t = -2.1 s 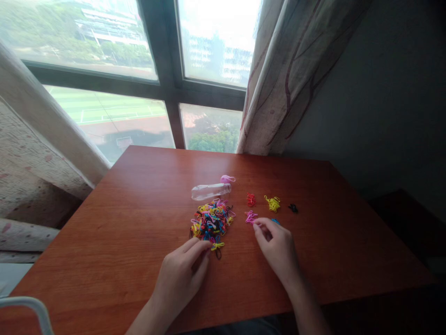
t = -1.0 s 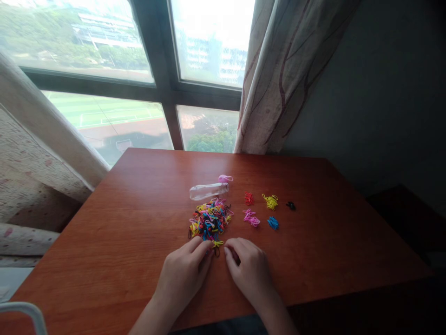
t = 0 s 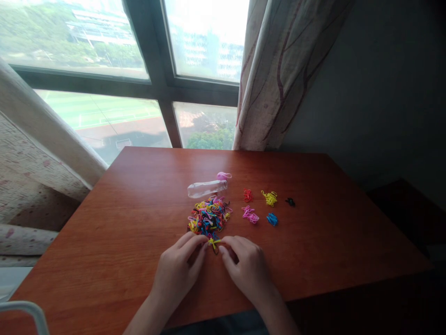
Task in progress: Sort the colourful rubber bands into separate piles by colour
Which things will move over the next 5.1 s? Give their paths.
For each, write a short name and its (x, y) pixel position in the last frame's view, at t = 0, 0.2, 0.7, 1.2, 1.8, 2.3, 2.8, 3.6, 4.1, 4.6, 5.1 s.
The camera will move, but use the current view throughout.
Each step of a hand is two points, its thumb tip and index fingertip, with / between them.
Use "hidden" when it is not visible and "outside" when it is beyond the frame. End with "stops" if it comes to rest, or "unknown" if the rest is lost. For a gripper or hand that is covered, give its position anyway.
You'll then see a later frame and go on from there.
yellow rubber band: (212, 243) (212, 243) (210, 240) (250, 210) (269, 195) hidden hidden hidden hidden hidden hidden
black rubber band: (215, 249) (215, 249) (215, 249) (215, 249) (215, 249) (215, 249) (217, 248) (291, 205) hidden hidden hidden
left hand: (204, 246)/(208, 242) (204, 247)/(210, 244) (204, 247)/(209, 243) (243, 213)/(247, 213) (264, 194)/(267, 193) (213, 228)/(217, 229) (202, 249)/(209, 245) (200, 250)/(207, 246) (200, 249)/(208, 246) (204, 253)/(202, 253) (203, 252)/(203, 254)
right hand: (224, 248)/(220, 246) (219, 251)/(215, 249) (226, 244)/(221, 245) (231, 244)/(225, 245) (230, 244)/(223, 243) (218, 256)/(218, 256) (223, 250)/(219, 255) (293, 206)/(293, 207) (286, 213)/(286, 214) (242, 240)/(239, 244) (242, 239)/(238, 243)

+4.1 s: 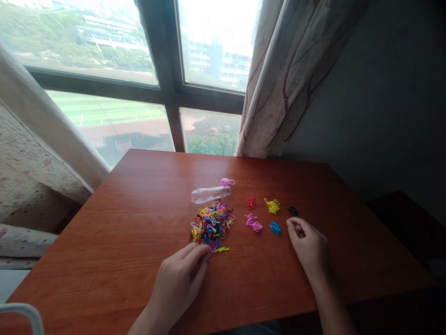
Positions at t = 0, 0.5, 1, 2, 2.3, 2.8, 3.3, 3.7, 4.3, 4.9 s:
blue rubber band: hidden (208, 253) (208, 253) (221, 256) (253, 240) (277, 223) hidden hidden hidden hidden
yellow rubber band: (220, 249) (220, 249) (220, 249) (220, 249) (220, 249) (220, 249) (220, 249) (220, 249) (220, 249) (258, 220)
left hand: (204, 257)/(211, 253) (207, 261)/(205, 260) (206, 260)/(205, 262) (210, 261)/(215, 258) (244, 239)/(245, 242) (272, 219)/(275, 217) (231, 229)/(235, 229) (210, 258)/(218, 255) stops
right hand: (290, 222)/(289, 223) (246, 248)/(242, 252) (246, 248)/(242, 252) (231, 260)/(226, 260) (236, 260)/(231, 262) (237, 259)/(233, 263) (234, 256)/(228, 259) (238, 252)/(231, 250) (236, 251)/(232, 253) (265, 228)/(262, 231)

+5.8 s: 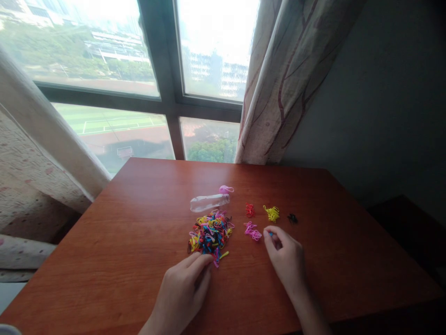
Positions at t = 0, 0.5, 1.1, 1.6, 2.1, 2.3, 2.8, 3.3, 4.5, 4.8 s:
pink rubber band: (216, 262) (216, 262) (216, 262) (214, 259) (250, 229) (257, 227) hidden hidden hidden hidden
yellow rubber band: (224, 254) (224, 254) (224, 254) (224, 254) (224, 254) (224, 254) (224, 254) (224, 254) (245, 246) (276, 214)
left hand: (206, 266)/(215, 264) (205, 264)/(213, 261) (214, 263)/(211, 268) (207, 264)/(207, 264) (242, 232)/(241, 235) (250, 226)/(249, 229) (218, 248)/(220, 247) (202, 266)/(207, 263) (204, 267)/(209, 268) (203, 268)/(209, 270)
right hand: (266, 233)/(264, 234) (236, 264)/(231, 268) (236, 262)/(231, 267) (237, 262)/(232, 265) (240, 264)/(235, 271) (239, 264)/(235, 269) (238, 263)/(231, 267) (237, 262)/(231, 266) (253, 248)/(249, 249) (282, 214)/(281, 215)

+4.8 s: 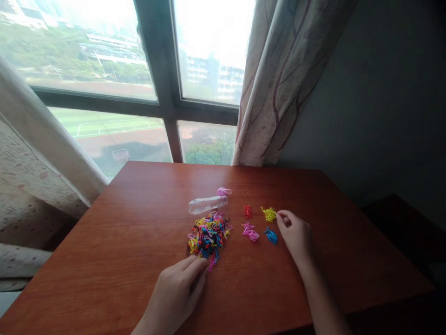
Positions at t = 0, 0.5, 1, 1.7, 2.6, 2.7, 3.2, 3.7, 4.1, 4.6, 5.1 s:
black rubber band: hidden hidden hidden (205, 260) (223, 268) (223, 268) (248, 249) (293, 221) hidden hidden hidden
left hand: (203, 270)/(208, 271) (200, 265)/(205, 263) (191, 256)/(193, 254) (200, 266)/(204, 263) (217, 270)/(224, 268) (217, 270)/(224, 267) (216, 271)/(223, 265) (216, 271)/(224, 268) (212, 271)/(220, 267) (191, 276)/(197, 269) (195, 274)/(197, 272)
right hand: (279, 214)/(278, 216) (272, 222)/(270, 223) (236, 262)/(229, 265) (236, 261)/(230, 263) (230, 275)/(223, 270) (229, 275)/(224, 270) (256, 251)/(250, 251) (298, 224)/(295, 227) (290, 230)/(286, 230) (248, 256)/(241, 258) (248, 256)/(240, 257)

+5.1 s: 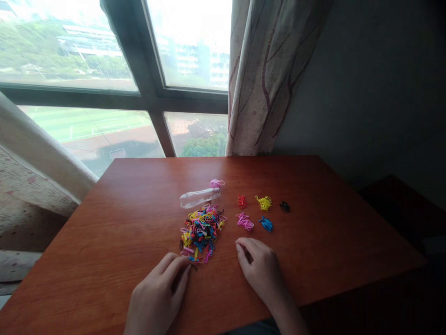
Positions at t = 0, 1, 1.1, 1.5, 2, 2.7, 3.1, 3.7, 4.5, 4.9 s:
red rubber band: hidden hidden hidden (195, 261) (208, 250) (242, 199) hidden hidden hidden hidden
left hand: (188, 268)/(191, 266) (192, 265)/(196, 261) (191, 265)/(196, 262) (193, 263)/(197, 261) (204, 253)/(207, 254) (238, 201)/(240, 201) (206, 235)/(209, 235) (189, 266)/(194, 264) (194, 264)/(201, 264) (197, 264)/(201, 264)
right hand: (242, 246)/(235, 247) (241, 245)/(235, 248) (241, 245)/(235, 248) (241, 246)/(235, 248) (242, 246)/(234, 248) (242, 246)/(234, 248) (241, 246)/(235, 248) (241, 246)/(234, 248) (213, 258)/(209, 262) (216, 256)/(212, 260)

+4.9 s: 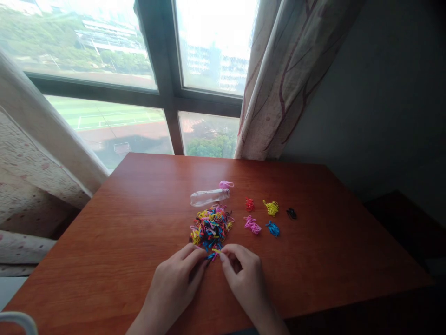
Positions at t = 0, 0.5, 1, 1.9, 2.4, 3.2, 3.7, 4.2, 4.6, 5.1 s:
yellow rubber band: (216, 251) (273, 210) hidden hidden hidden hidden hidden hidden hidden hidden
blue rubber band: (210, 256) (210, 256) (210, 256) (211, 254) (275, 225) hidden hidden hidden hidden hidden
black rubber band: hidden hidden hidden (209, 264) (209, 264) (209, 264) (209, 264) (209, 263) (243, 248) (294, 216)
left hand: (204, 261)/(208, 262) (203, 261)/(208, 261) (203, 262)/(207, 262) (201, 258)/(205, 260) (266, 226)/(267, 226) (228, 235)/(233, 237) (205, 256)/(210, 255) stops
right hand: (224, 255)/(219, 259) (277, 210)/(276, 212) (277, 215)/(274, 216) (239, 259)/(233, 262) (240, 264)/(236, 271) (238, 263)/(233, 268) (222, 272)/(221, 278) (216, 268)/(211, 274) (249, 256)/(245, 262) (297, 217)/(298, 221)

